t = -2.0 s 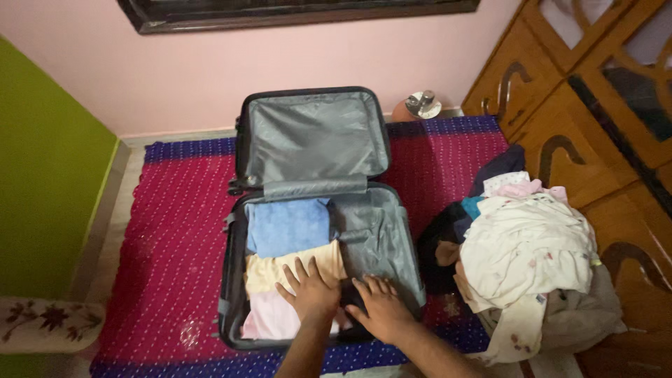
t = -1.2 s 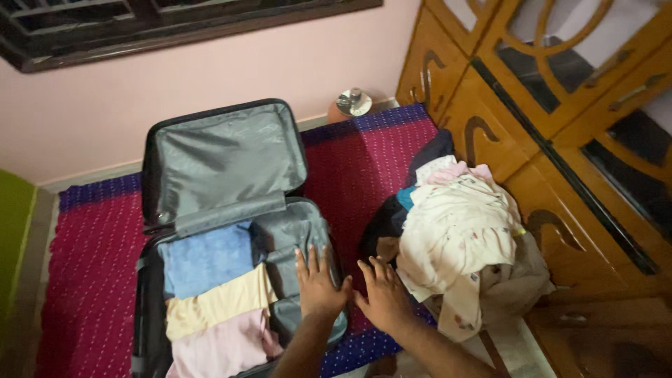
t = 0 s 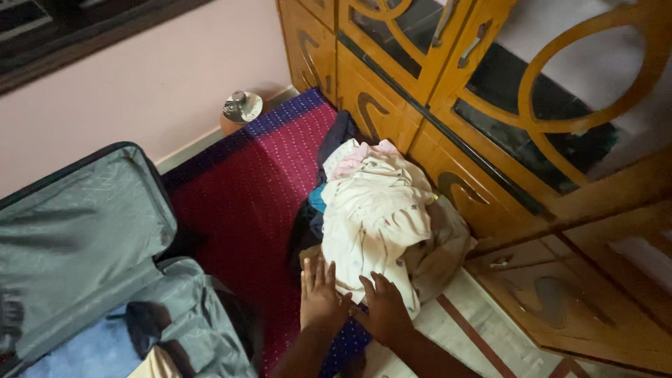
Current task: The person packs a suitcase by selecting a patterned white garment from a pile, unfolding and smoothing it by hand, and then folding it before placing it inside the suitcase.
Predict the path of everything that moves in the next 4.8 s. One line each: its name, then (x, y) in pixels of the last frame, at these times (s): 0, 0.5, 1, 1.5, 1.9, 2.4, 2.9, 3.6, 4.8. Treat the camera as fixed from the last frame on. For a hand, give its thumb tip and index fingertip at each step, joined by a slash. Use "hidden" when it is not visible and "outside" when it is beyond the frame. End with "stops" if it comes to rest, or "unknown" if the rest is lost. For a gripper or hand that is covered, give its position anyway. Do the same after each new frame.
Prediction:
white patterned shirt: (376, 215) (376, 215) (381, 215) (376, 221) (359, 231) (306, 257) (248, 211) outside (177, 358)
left hand: (348, 294)/(328, 263) (382, 265)/(378, 241) (376, 244)/(365, 227) (373, 266)/(369, 263) (347, 305)/(353, 300) (248, 358)/(253, 359) (70, 339)/(143, 308) outside outside
right hand: (352, 309)/(363, 276) (391, 269)/(398, 245) (402, 265)/(404, 250) (382, 268)/(396, 253) (359, 234)/(359, 227) (285, 233)/(283, 224) (202, 223)/(202, 211) (209, 342)/(209, 328) (231, 338)/(223, 309)

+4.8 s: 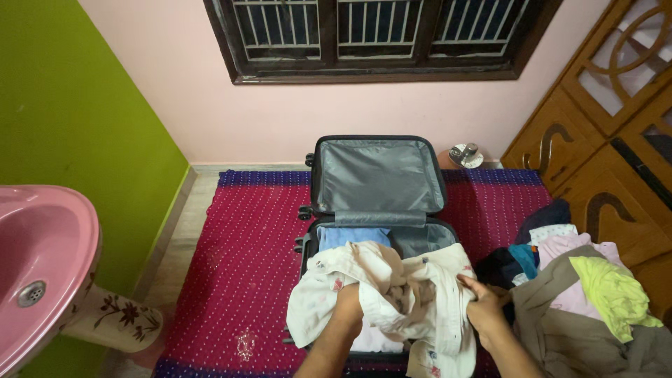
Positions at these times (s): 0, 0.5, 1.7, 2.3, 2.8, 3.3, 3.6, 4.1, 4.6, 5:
white patterned shirt: (386, 294) (379, 283) (418, 300) (411, 293) (403, 239) (408, 81) (408, 180) (395, 217) (415, 236) (388, 242)
left hand: (372, 285)/(376, 279) (386, 273)/(385, 276) (401, 276)/(395, 250) (337, 222)/(339, 222) (346, 118)/(355, 120) (331, 8)/(355, 3) (349, 159)/(356, 181) (341, 234)/(346, 244) (319, 232)/(334, 245) (379, 242)/(380, 250)
right hand: (460, 303)/(459, 280) (410, 310)/(411, 275) (442, 244)/(431, 232) (466, 258)/(464, 257) (458, 126)/(441, 119) outside (480, 152)/(468, 139) (488, 236)/(485, 225) (539, 214)/(527, 210) (449, 226)/(442, 226)

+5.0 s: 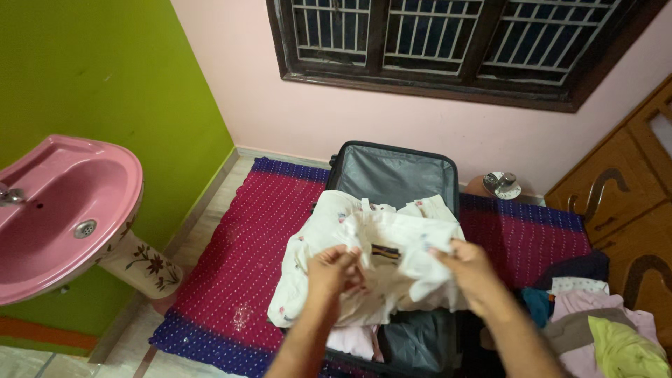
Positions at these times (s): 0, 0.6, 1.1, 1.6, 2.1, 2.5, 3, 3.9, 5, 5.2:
white patterned shirt: (368, 252) (367, 250) (363, 249) (360, 253) (357, 259) (354, 262) (349, 264) (350, 260) (356, 264) (359, 265)
left hand: (357, 250)/(356, 258) (380, 283)/(383, 260) (380, 281)/(372, 276) (375, 283)/(379, 291) (377, 294)/(382, 298) (375, 295)/(377, 301) (369, 304)/(367, 297) (361, 300)/(361, 291) (362, 291)/(364, 294) (359, 289)/(364, 292)
right hand: (433, 251)/(428, 249) (389, 282)/(398, 268) (396, 285)/(396, 286) (400, 285)/(400, 282) (391, 294)/(394, 282) (388, 295)/(394, 285) (382, 297)/(394, 277) (376, 298)/(386, 285) (390, 318)/(391, 305) (430, 332)/(428, 333)

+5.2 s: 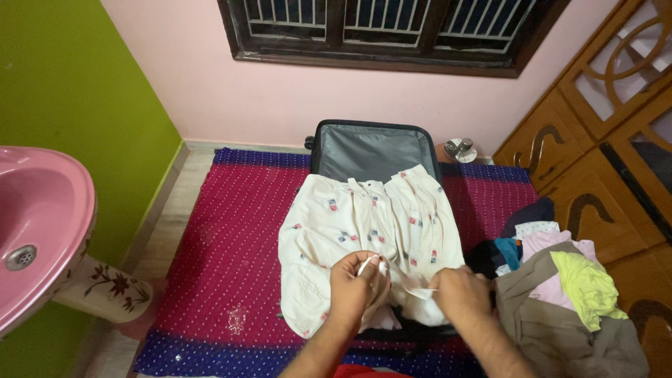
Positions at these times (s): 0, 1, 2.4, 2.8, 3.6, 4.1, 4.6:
white patterned shirt: (365, 237) (356, 238) (382, 232) stops
left hand: (376, 260)/(380, 261) (389, 272)/(395, 276) (405, 260)/(406, 254) (407, 252)/(411, 258) (411, 255)/(410, 258) (408, 256)/(411, 259) (407, 257)/(406, 255)
right hand: (439, 289)/(436, 290) (401, 271)/(408, 253) (420, 264)/(420, 248) (429, 261)/(423, 245) (421, 259)/(418, 252) (419, 258)/(416, 252) (418, 260)/(414, 256)

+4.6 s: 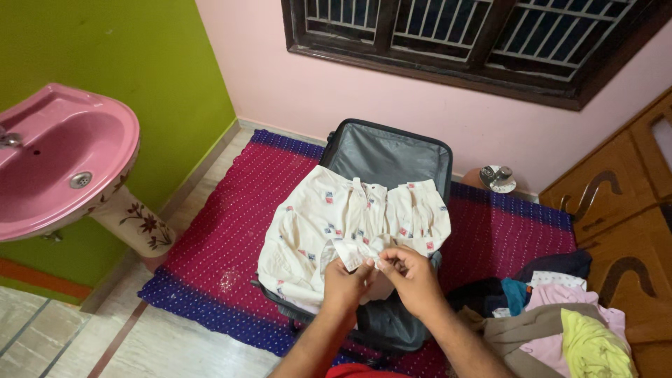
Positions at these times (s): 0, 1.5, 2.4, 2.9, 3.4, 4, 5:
left hand: (372, 261)/(372, 259) (376, 266)/(374, 268) (384, 265)/(384, 267) (375, 267)/(371, 265) (375, 277)/(377, 276) (380, 269)/(367, 253) (391, 276)/(377, 258)
right hand: (381, 265)/(380, 261) (385, 266)/(383, 269) (395, 261)/(392, 259) (388, 271)/(382, 265) (390, 276)/(391, 270) (385, 273)/(393, 273) (408, 242)/(406, 244)

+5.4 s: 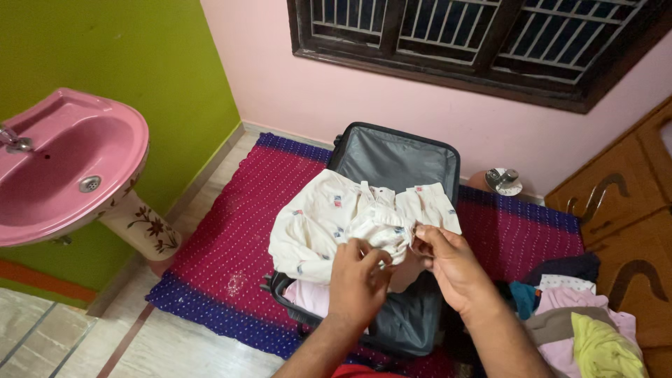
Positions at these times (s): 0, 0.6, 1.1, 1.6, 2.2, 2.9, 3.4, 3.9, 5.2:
white patterned shirt: (360, 226) (371, 209) (362, 231) (345, 247) stops
left hand: (386, 274)/(385, 262) (384, 224)/(383, 215) (416, 223)/(414, 224) (374, 256)/(372, 257) (381, 267)/(381, 274) (382, 264)/(380, 265) (381, 262)/(385, 263) (378, 264)/(382, 266) (385, 273)/(375, 258)
right hand: (426, 232)/(414, 233) (461, 203)/(447, 197) (459, 192)/(451, 190) (396, 266)/(389, 232) (389, 264)/(386, 245) (391, 260)/(385, 262) (390, 261)/(387, 258) (390, 265)/(385, 259) (423, 234)/(418, 233)

